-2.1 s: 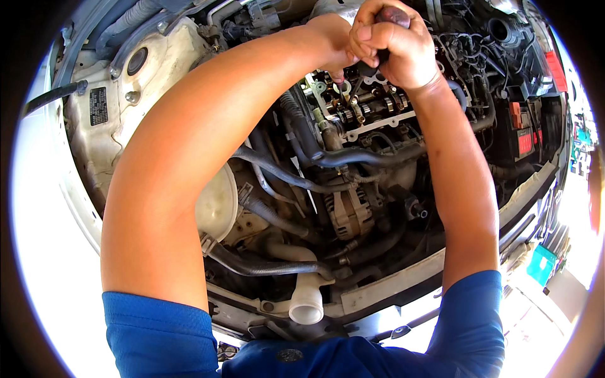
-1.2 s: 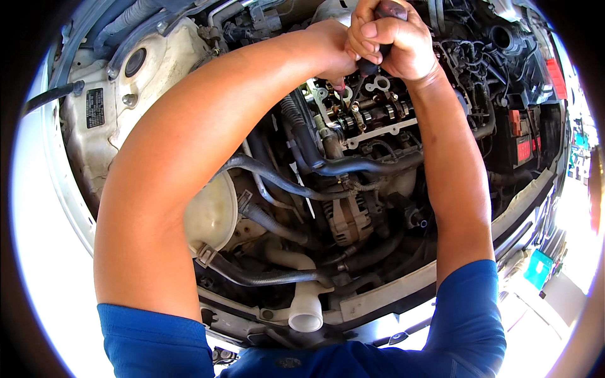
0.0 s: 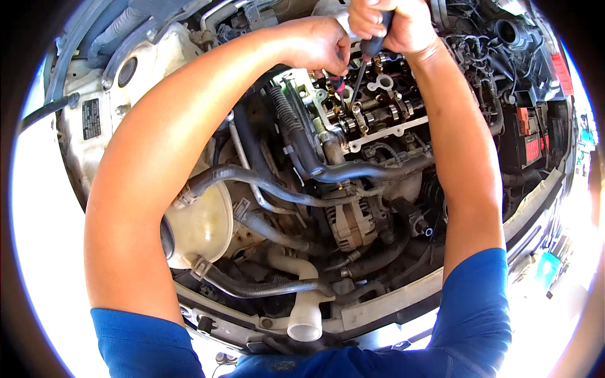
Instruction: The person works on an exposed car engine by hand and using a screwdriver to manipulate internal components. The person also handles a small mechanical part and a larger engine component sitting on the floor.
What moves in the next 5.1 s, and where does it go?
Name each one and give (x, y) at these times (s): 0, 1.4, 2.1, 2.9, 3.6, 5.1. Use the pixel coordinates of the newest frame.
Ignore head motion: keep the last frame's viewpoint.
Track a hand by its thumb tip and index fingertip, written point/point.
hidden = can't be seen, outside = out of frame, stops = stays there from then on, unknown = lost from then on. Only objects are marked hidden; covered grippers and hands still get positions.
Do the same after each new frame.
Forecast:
large black-handled screwdriver: (367, 57) (405, 45) (389, 55) (377, 54) (379, 53) (366, 53)
red and black screwdriver: (338, 86) (351, 75) (348, 88) (350, 91) (350, 90) (344, 90)
left hand: (345, 73)/(341, 67) (353, 67)/(349, 57) (353, 77)/(348, 65) (354, 80)/(348, 69) (357, 78)/(348, 66) (357, 74)/(341, 67)

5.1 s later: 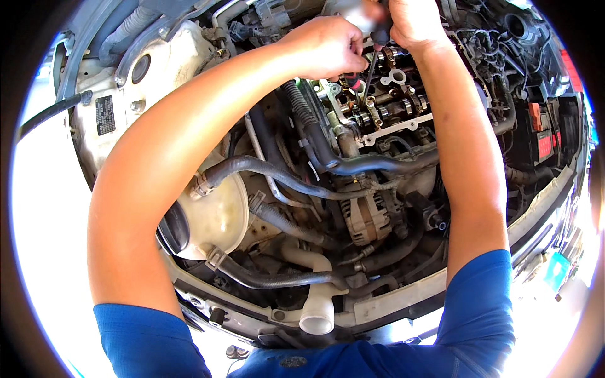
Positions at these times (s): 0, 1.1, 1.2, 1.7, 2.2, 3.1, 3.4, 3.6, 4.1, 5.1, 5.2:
large black-handled screwdriver: (377, 47) (376, 51) (374, 52) (373, 52) (375, 54) (381, 46) (415, 35) (471, 107) (453, 125) (457, 187) (461, 169)
red and black screwdriver: (356, 84) (350, 81) (345, 79) (350, 76) (351, 74) (355, 80) (356, 78) (352, 80) stops
left hand: (369, 68)/(353, 61) (334, 62)/(350, 52) (324, 60)/(345, 53) (344, 58)/(350, 51) (338, 52)/(344, 50) (346, 59)/(344, 58) (346, 58)/(343, 59) (343, 61)/(337, 60) stops
right hand: outside outside outside outside outside outside outside (527, 60)/(519, 59) (430, 152)/(432, 136) (430, 199)/(444, 192) (428, 192)/(441, 182)

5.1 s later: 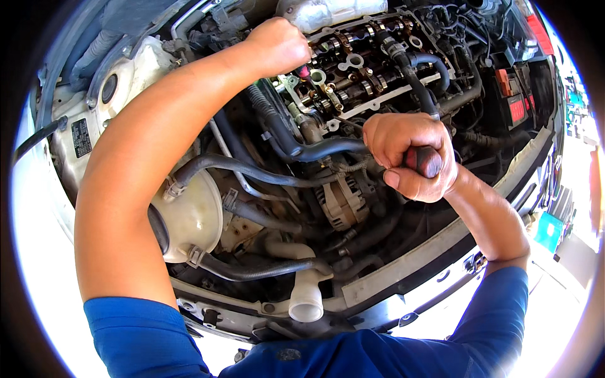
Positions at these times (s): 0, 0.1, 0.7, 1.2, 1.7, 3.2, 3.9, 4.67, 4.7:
large black-handled screwdriver: (414, 156) (414, 137) (408, 167) (401, 183) (407, 172) (405, 167) (415, 161) (428, 175) (427, 175)
red and black screwdriver: (302, 71) (304, 72) (304, 71) hidden hidden hidden hidden (321, 91) (319, 91)
left hand: (291, 56)/(291, 53) (292, 56)/(291, 54) (294, 55)/(292, 54) (318, 74)/(315, 74) (309, 74)/(307, 76) (308, 83)/(304, 81) (308, 87)/(305, 84) (307, 77)/(303, 74) (306, 77)/(302, 75)
right hand: (387, 172)/(400, 162) (384, 164)/(396, 154) (388, 191)/(399, 184) (380, 199)/(392, 193) (384, 190)/(396, 185) (377, 183)/(391, 178) (393, 183)/(404, 177) (405, 191)/(419, 185) (406, 193)/(419, 186)

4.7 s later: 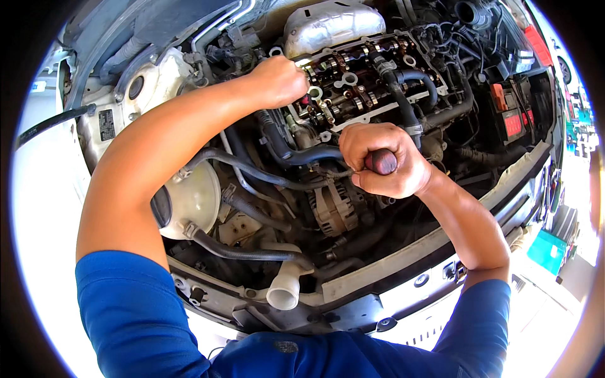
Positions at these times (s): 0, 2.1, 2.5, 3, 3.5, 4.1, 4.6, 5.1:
large black-handled screwdriver: (375, 159) (502, 308) (450, 331) (454, 326) (438, 321) (442, 322) (448, 362) (487, 358)
red and black screwdriver: (304, 99) (285, 134) (417, 318) (436, 333) (432, 331) (436, 331) (435, 325) (500, 305)
small metal rocker arm: hidden hidden hidden hidden hidden hidden (383, 242) outside
left hand: (294, 88)/(291, 85) (268, 218)/(251, 153) (404, 340)/(416, 311) (326, 109)/(325, 106) (307, 94)/(308, 97) (314, 82)/(309, 74) (362, 244)/(333, 226) outside
right hand: (358, 175)/(366, 168) (551, 283)/(541, 260) (443, 341)/(437, 304) (448, 338)/(443, 324) (453, 323)/(445, 313) (459, 322)/(452, 313) (460, 351)/(455, 334) (509, 329)/(504, 327)

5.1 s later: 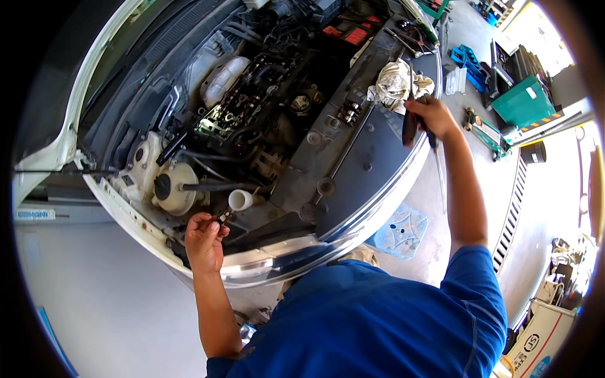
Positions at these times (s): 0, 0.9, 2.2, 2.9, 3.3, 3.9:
large black-handled screwdriver: (433, 142) (354, 50) (376, 78) stops
red and black screwdriver: (410, 115) (389, 106) stops
small metal rocker arm: (223, 217) (240, 254) (203, 318) (198, 332) (205, 333) (211, 336)
left hand: (213, 224)/(205, 215) (235, 264)/(223, 255) (201, 325)/(188, 315) (195, 338)/(188, 329) (202, 339)/(196, 331) (206, 338)/(202, 331)
right hand: (405, 103)/(411, 112) (356, 50)/(361, 38) (211, 317)/(207, 306) (200, 332)/(201, 324) (207, 325)/(213, 328) (212, 343)/(208, 333)

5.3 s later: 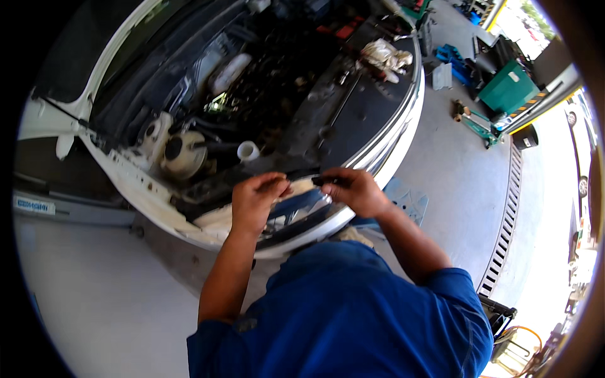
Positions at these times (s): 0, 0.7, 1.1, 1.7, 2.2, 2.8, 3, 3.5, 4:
small metal rocker arm: (324, 180) (305, 190) (297, 199) (281, 195) (295, 175) (360, 80) (344, 81) (333, 76) (326, 79)
left hand: (280, 188)/(280, 184) (289, 196)/(292, 189) (283, 206)/(286, 203) (261, 192)/(279, 199) (282, 175)/(291, 176) (271, 127)/(286, 129) (267, 132)/(285, 136) (268, 129)/(286, 137) (266, 138)/(279, 143)
right hand: (322, 193)/(319, 181) (312, 195)/(304, 189) (301, 203)/(294, 198) (282, 198)/(275, 190) (296, 180)/(291, 166) (357, 84)/(355, 81) (348, 82)/(346, 82) (333, 78)/(335, 81) (327, 84)/(325, 75)

